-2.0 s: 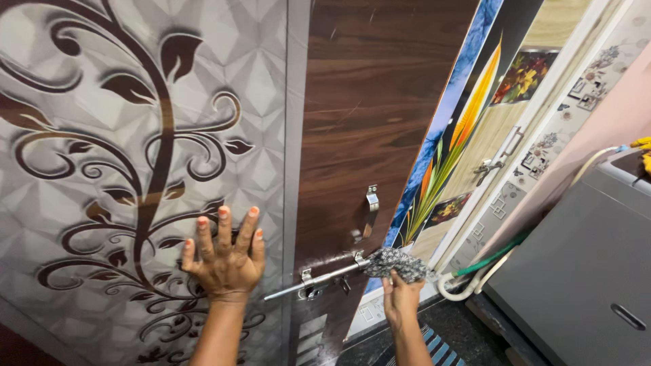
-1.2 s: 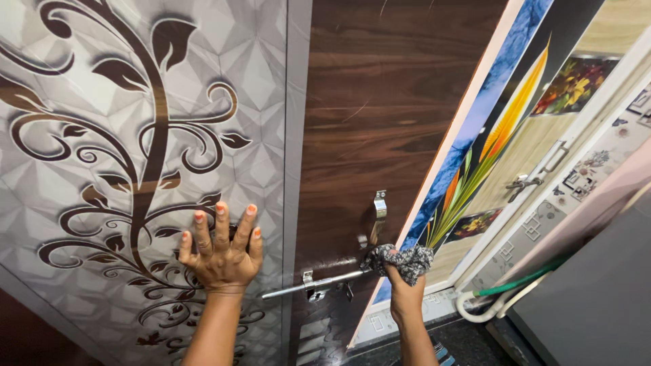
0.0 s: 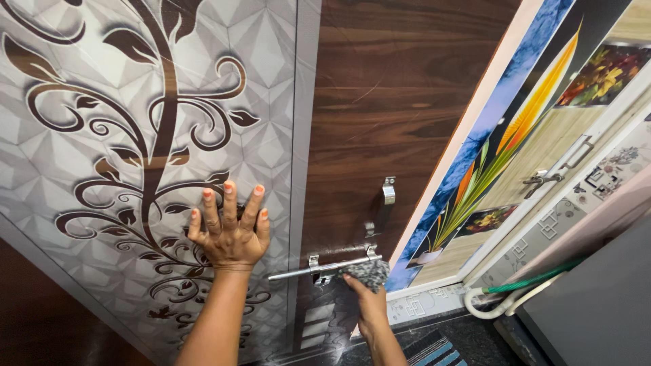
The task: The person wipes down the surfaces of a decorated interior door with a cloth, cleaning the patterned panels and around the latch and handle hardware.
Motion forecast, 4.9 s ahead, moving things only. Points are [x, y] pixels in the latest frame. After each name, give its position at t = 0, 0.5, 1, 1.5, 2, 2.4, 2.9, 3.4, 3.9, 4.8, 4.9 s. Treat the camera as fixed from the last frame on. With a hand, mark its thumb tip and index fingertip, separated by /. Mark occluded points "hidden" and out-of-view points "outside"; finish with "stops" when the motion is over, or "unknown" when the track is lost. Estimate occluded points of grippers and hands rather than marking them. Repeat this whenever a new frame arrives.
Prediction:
black-and-white patterned cloth: [367, 273] [391, 280] [364, 286] [397, 271] [376, 300] [370, 285] [361, 282] [332, 288] [316, 303] [286, 305] [303, 313]
left hand: [263, 209]/[258, 185] [263, 208]/[260, 185] [262, 209]/[258, 184] [263, 208]/[259, 184] [262, 209]/[258, 185] [261, 208]/[258, 185] [255, 208]/[256, 185] [251, 209]/[253, 185] stops
right hand: [347, 278]/[350, 271] [382, 280]/[391, 272] [357, 296]/[361, 290] [385, 273]/[392, 272] [373, 305]/[375, 292] [362, 277]/[369, 273] [344, 279]/[354, 267] [325, 307]/[333, 283] [304, 300]/[317, 300] [272, 304]/[285, 297] [295, 309]/[303, 308]

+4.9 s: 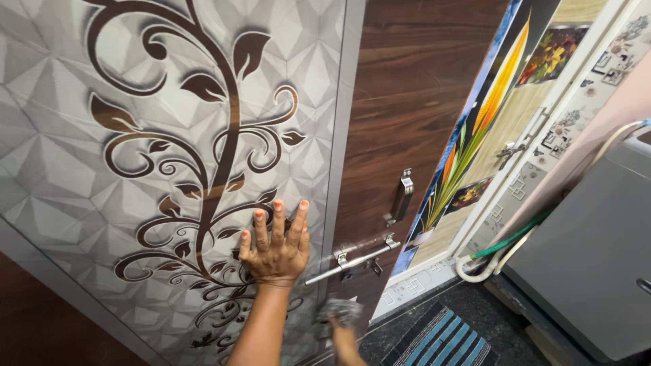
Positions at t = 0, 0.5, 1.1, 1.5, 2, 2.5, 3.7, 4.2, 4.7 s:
black-and-white patterned cloth: [340, 312] [375, 282] [370, 284] [307, 311] [383, 281] [385, 278] [309, 304] [301, 301] [323, 299]
right hand: [332, 310]/[337, 308] [362, 282]/[361, 283] [365, 285]/[373, 278] [323, 298]/[305, 299] [396, 270]/[390, 264] [382, 275]/[394, 268] [317, 305]/[326, 295] [301, 310]/[305, 299] [287, 326]/[289, 314]

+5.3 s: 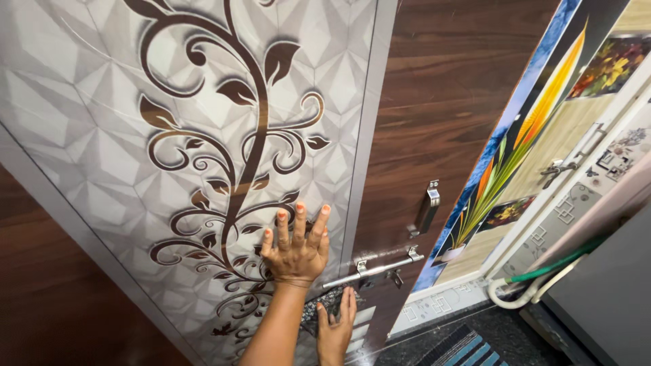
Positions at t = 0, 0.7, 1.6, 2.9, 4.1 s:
black-and-white patterned cloth: [328, 307] [318, 299] [335, 320] [335, 311] [336, 314]
left hand: [323, 228]/[325, 206] [322, 234]/[325, 211] outside/[239, 322] [176, 304]/[187, 300] [284, 326]/[280, 334]
right hand: [319, 305]/[347, 285] [293, 315]/[316, 286] [338, 314]/[353, 310] [349, 299]/[348, 295] [339, 306]/[361, 292]

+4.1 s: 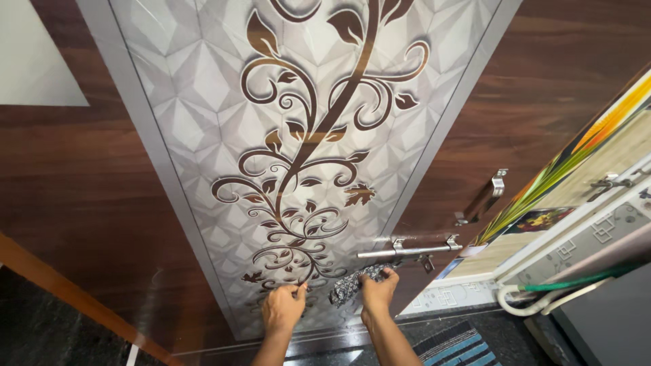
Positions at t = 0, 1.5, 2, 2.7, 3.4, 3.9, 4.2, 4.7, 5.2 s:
black-and-white patterned cloth: [356, 284] [355, 283] [355, 283] [344, 281] [345, 281] [319, 288] [258, 299] [351, 280] [308, 264]
left hand: [306, 284]/[299, 291] [304, 284]/[301, 291] [303, 285]/[300, 290] [303, 285]/[299, 291] [304, 283]/[300, 286] [254, 251]/[260, 246] [228, 246]/[224, 236] [257, 211]/[236, 188] [258, 220]/[244, 197]
right hand: [360, 276]/[384, 268] [360, 275]/[384, 266] [360, 275]/[384, 267] [352, 287]/[348, 276] [352, 288]/[350, 276] [319, 289]/[338, 280] [258, 296]/[272, 288] [356, 271]/[365, 268] [291, 278]/[318, 253]

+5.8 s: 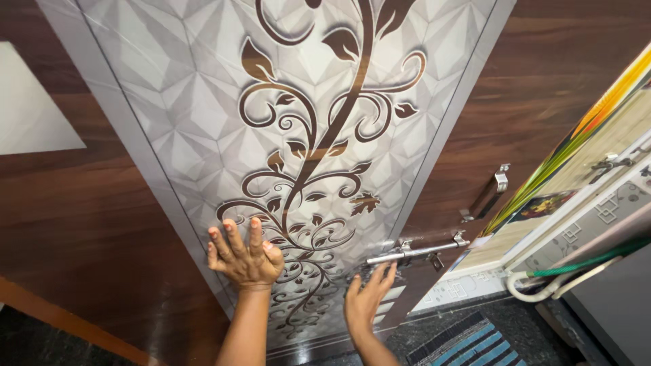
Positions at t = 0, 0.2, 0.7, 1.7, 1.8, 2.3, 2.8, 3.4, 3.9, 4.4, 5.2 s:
black-and-white patterned cloth: [380, 274] [355, 279] [328, 281] [317, 299] [319, 297] [356, 283] [228, 321] [311, 288] [206, 283] [213, 328] [94, 296]
left hand: [265, 241]/[253, 217] [265, 242]/[254, 217] [268, 315]/[268, 287] [299, 293]/[306, 287] [305, 290]/[313, 282] [341, 276]/[344, 271] [247, 306]/[246, 307] [348, 285]/[336, 275] [254, 280]/[253, 276] [220, 311]/[227, 310] [127, 286]/[87, 304]
right hand: [356, 276]/[387, 261] [327, 289]/[356, 265] [319, 312]/[314, 278] [373, 77]/[368, 17] [365, 75]/[363, 21] [367, 74]/[363, 27] [363, 76]/[356, 34] [377, 69]/[364, 38] stops

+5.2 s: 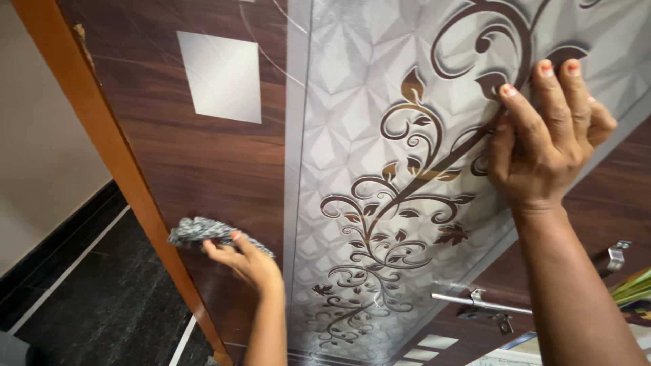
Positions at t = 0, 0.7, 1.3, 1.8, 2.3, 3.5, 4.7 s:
black-and-white patterned cloth: [212, 235] [262, 298] [244, 262] [228, 273] [217, 289] [380, 300] [192, 255]
left hand: [235, 235]/[204, 239] [262, 289]/[266, 298] [205, 246]/[236, 243] [199, 254]/[222, 259] [207, 280]/[223, 280] [362, 287]/[378, 274] [203, 242]/[174, 244]
right hand: [507, 117]/[505, 90] [508, 116]/[506, 92] [529, 129]/[522, 99] [533, 129]/[530, 98] [505, 121]/[499, 91] [498, 125]/[492, 96] [520, 124]/[509, 98]

